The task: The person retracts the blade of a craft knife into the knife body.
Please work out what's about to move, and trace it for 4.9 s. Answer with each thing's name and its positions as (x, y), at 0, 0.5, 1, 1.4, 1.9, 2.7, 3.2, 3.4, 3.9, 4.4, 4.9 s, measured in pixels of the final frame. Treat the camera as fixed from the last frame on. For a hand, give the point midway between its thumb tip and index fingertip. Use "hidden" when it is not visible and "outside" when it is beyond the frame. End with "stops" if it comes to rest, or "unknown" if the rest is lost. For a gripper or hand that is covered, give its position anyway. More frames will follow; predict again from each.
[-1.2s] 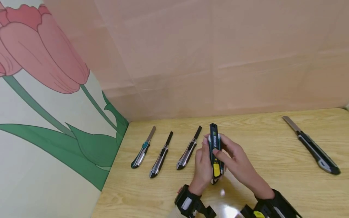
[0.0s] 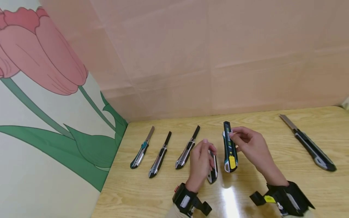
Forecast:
dark green craft knife with yellow slider: (230, 147) (227, 153) (224, 157) (224, 161) (226, 162) (228, 166) stops
large black and grey craft knife: (314, 150) (314, 150) (314, 150) (314, 150) (314, 150) (314, 150) (314, 150) (306, 140) (306, 142) (292, 150) (266, 152)
left hand: (220, 145) (217, 143) (214, 142) (209, 139) (204, 139) (210, 142) (214, 145) (215, 146) (223, 153) (224, 152) (225, 149)
right hand: (237, 133) (236, 140) (234, 146) (233, 148) (234, 149) (260, 138) (306, 136) (315, 142) (318, 147) (292, 144) (267, 142)

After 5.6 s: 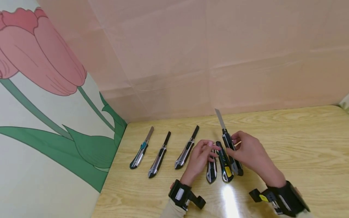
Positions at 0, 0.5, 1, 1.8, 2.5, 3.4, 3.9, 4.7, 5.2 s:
large black and grey craft knife: (232, 152) (221, 156) (213, 155) (216, 157) (219, 159) (217, 157) (217, 157) (215, 158) (212, 157)
right hand: (238, 145) (226, 147) (222, 146) (220, 140) (222, 141) (222, 141) (222, 141) (220, 142) (217, 141)

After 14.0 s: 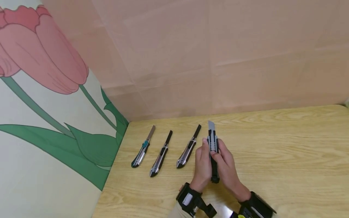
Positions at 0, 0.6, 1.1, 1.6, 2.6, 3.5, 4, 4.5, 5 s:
right hand: (220, 145) (219, 146) (219, 147) (218, 146) (218, 145) (216, 146) (215, 146) (216, 145) (223, 138)

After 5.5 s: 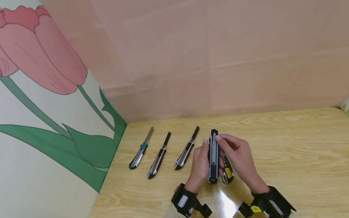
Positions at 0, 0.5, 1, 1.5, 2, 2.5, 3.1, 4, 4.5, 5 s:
large black and grey craft knife: (214, 156) (229, 153) (237, 149) (239, 151) (241, 154) (241, 159) stops
left hand: (224, 146) (217, 142) (206, 136) (197, 135) (191, 133) (187, 132) (186, 132) (192, 135) (197, 139) (197, 142)
right hand: (225, 138) (238, 131) (244, 128) (245, 131) (247, 134) (247, 141) (246, 144) (246, 145) (243, 140) (242, 139)

